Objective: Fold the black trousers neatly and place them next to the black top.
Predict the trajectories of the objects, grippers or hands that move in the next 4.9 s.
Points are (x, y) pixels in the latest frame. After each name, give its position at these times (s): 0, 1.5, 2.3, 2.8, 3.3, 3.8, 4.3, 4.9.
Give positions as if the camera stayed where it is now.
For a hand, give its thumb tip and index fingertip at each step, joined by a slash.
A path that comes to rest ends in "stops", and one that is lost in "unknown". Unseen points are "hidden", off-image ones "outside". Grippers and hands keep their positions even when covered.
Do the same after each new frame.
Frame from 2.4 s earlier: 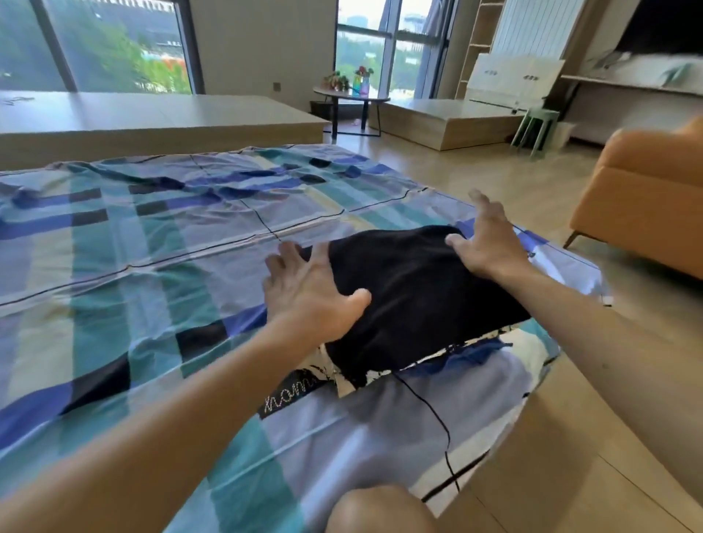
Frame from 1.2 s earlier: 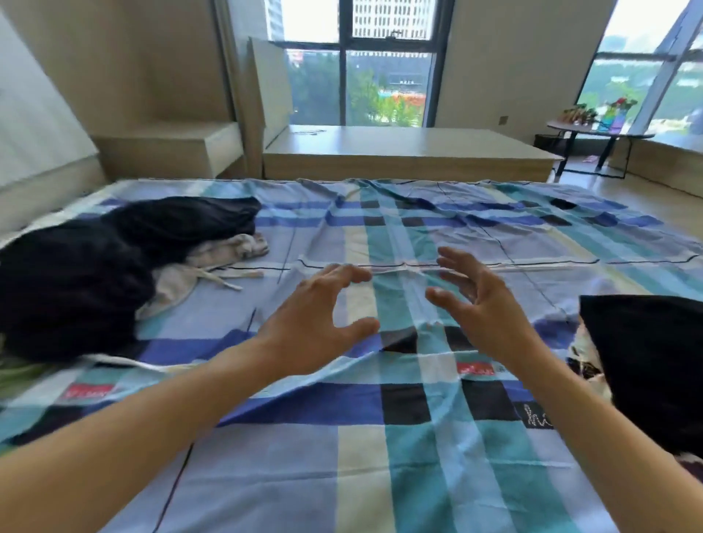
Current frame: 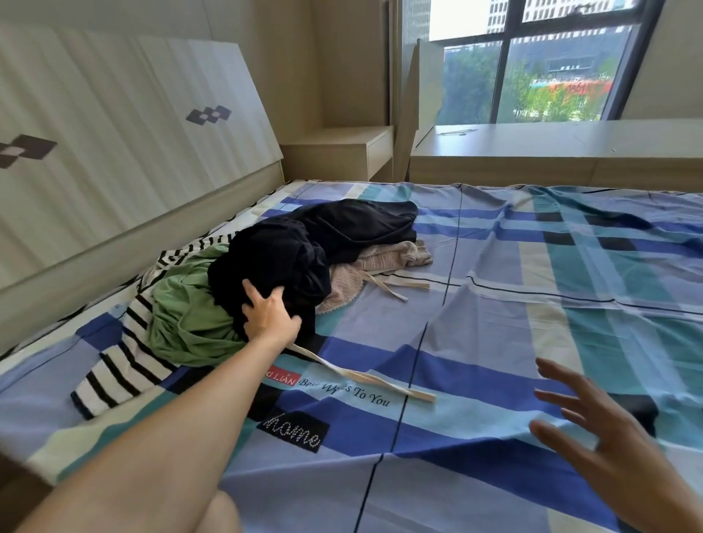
black trousers: (269, 273) (624, 471) (583, 491) (586, 492) (585, 457) (597, 470) (615, 474) (679, 324)
left hand: (297, 321)/(283, 292) (562, 414)/(528, 405) (575, 391)/(540, 366) (549, 464)/(551, 432) (546, 371)/(517, 367) (546, 352)/(546, 355) (506, 413)/(536, 377) (537, 110)/(567, 104)
right hand: (536, 432)/(536, 363) outside (606, 425)/(595, 403) (619, 395)/(624, 396) (598, 425)/(590, 386) (613, 439)/(627, 391) outside outside

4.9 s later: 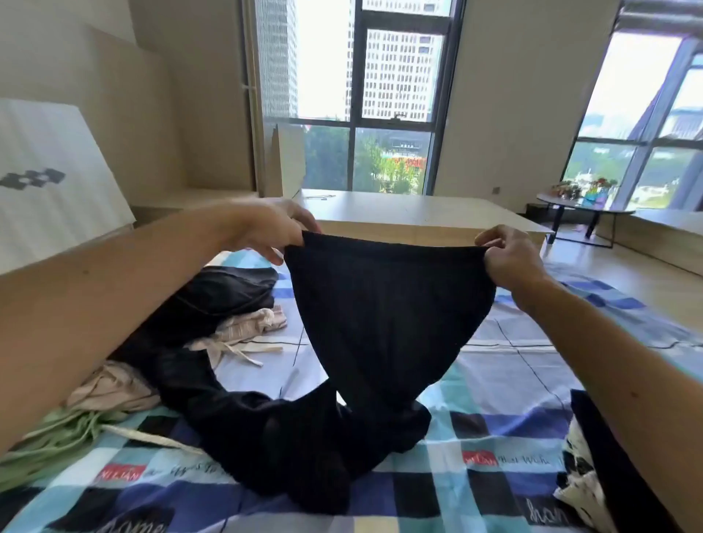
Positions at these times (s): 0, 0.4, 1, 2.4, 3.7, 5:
black trousers: (357, 379) (347, 299) (328, 286) (340, 227) (344, 305) (344, 356)
left hand: (307, 248)/(325, 244) (262, 136)/(293, 146) (222, 191)/(249, 184) (378, 0)/(381, 20) (277, 109)/(291, 123) (291, 238)/(290, 220)
right hand: (495, 254)/(474, 246) (461, 168)/(451, 165) (426, 200)/(401, 186) (402, 49)/(379, 29) (415, 171)/(425, 191) (450, 271)/(478, 262)

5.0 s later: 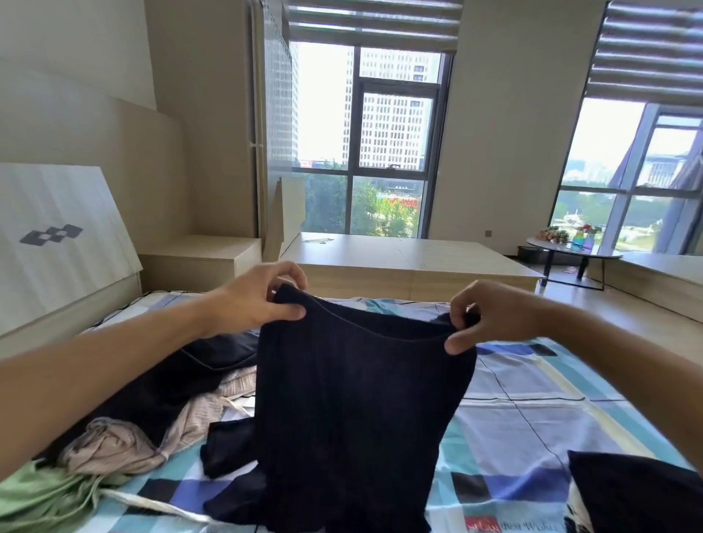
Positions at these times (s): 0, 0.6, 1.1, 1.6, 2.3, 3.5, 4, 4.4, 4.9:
black trousers: (351, 429) (344, 436) (384, 104) (351, 254) (325, 367) (336, 361) (399, 255) (251, 170) outside
left hand: (303, 315)/(303, 298) (281, 370)/(291, 361) outside (300, 97)/(303, 94) (255, 222)/(276, 230) (365, 261)/(371, 240) (343, 354)/(330, 353) unknown
right hand: (446, 347)/(470, 339) (420, 390)/(434, 392) outside (470, 97)/(462, 108) (438, 238)/(428, 232) (386, 213)/(368, 206) (557, 67)/(547, 65) (501, 226)/(498, 214) (541, 531)/(536, 528)

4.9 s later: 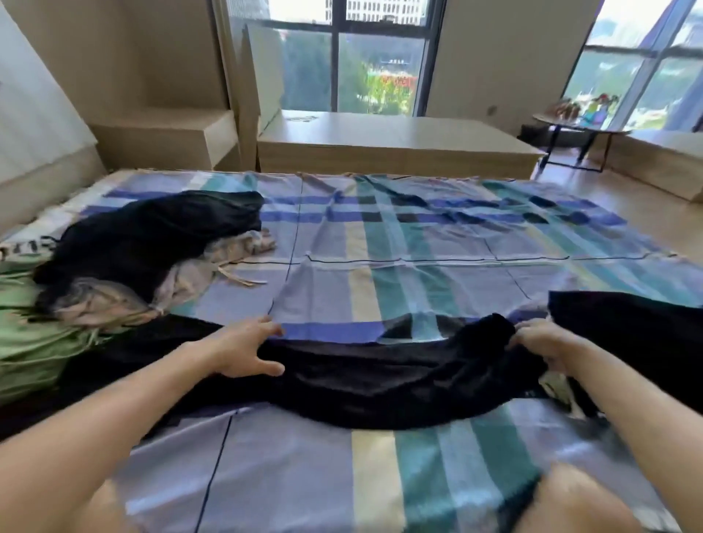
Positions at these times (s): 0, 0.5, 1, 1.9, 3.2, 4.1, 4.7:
black trousers: (341, 379) (309, 379) (219, 370) (228, 367) (303, 353) (268, 329) (264, 331)
left hand: (287, 369)/(281, 335) (284, 387)/(290, 354) (113, 398)/(103, 370) (158, 388)/(149, 408) (166, 277)/(137, 239) (41, 447)/(30, 420) outside/(6, 384)
right hand: (514, 350)/(510, 347) (501, 346)/(504, 314) (260, 355)/(262, 337) (249, 350)/(253, 347) (302, 273)/(307, 248) (213, 380)/(222, 355) (247, 349)/(235, 342)

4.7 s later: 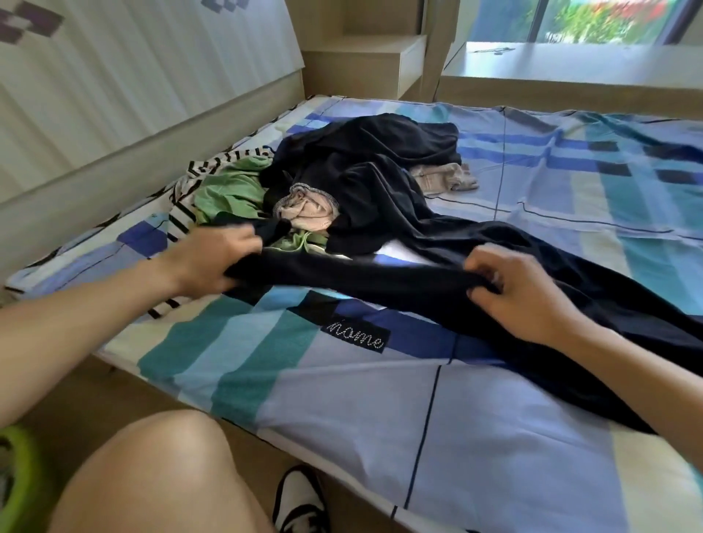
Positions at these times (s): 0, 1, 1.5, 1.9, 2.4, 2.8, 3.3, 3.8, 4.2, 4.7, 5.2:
black trousers: (456, 280) (418, 284) (398, 302) (397, 307) (396, 311) (476, 315) (476, 315) (513, 321) (525, 331) (495, 320) (442, 301)
left hand: (243, 283)/(250, 262) (129, 204)/(127, 178) (176, 249)/(156, 254) (135, 208)/(134, 200) (131, 245)/(121, 234) (356, 235)/(353, 235) (359, 212)/(327, 181) (485, 397)/(500, 364) (449, 369)/(462, 365) (431, 258)/(420, 258) (357, 185)/(352, 160)
right hand: (475, 294)/(469, 282) (416, 305)/(428, 301) (368, 316)/(368, 308) (325, 265)/(337, 269) (309, 253)/(315, 254) (374, 275)/(377, 256) (531, 273)/(545, 263) (575, 421)/(584, 397) (643, 445)/(657, 421) (559, 314)/(562, 300) (467, 264)/(472, 255)

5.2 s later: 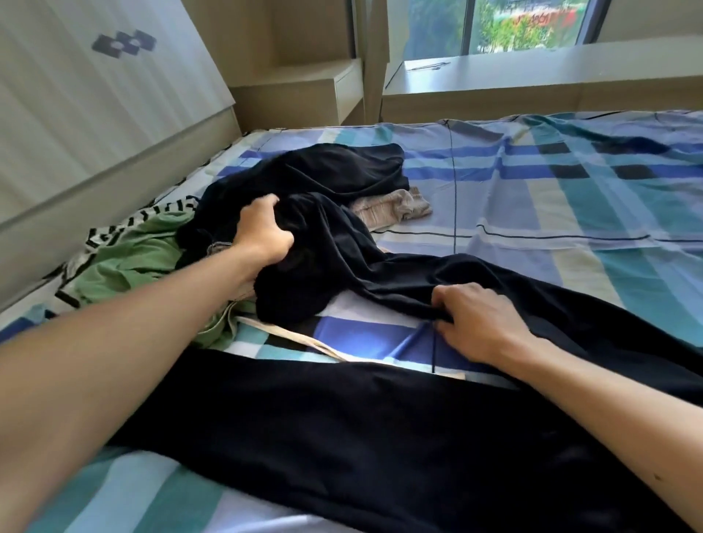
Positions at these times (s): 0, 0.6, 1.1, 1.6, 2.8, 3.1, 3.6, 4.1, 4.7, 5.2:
black trousers: (406, 374) (317, 468) (324, 441) (361, 410) (265, 395) (254, 399) (196, 488) (439, 479) (493, 470) (488, 457)
left hand: (288, 235)/(278, 206) outside (7, 367)/(11, 352) (42, 323)/(32, 312) (2, 370)/(15, 377) outside/(7, 344) (107, 253)/(103, 227) (307, 383)/(322, 367) (352, 308)/(349, 319) (358, 358)/(366, 351)
right hand: (431, 318)/(435, 304) (444, 474)/(455, 455) (377, 477)/(408, 465) (331, 469)/(345, 461) (146, 457)/(162, 399) (148, 460)/(161, 403) (214, 306)/(204, 323) (405, 374)/(402, 378) (365, 469)/(412, 398) (400, 465)/(435, 457)

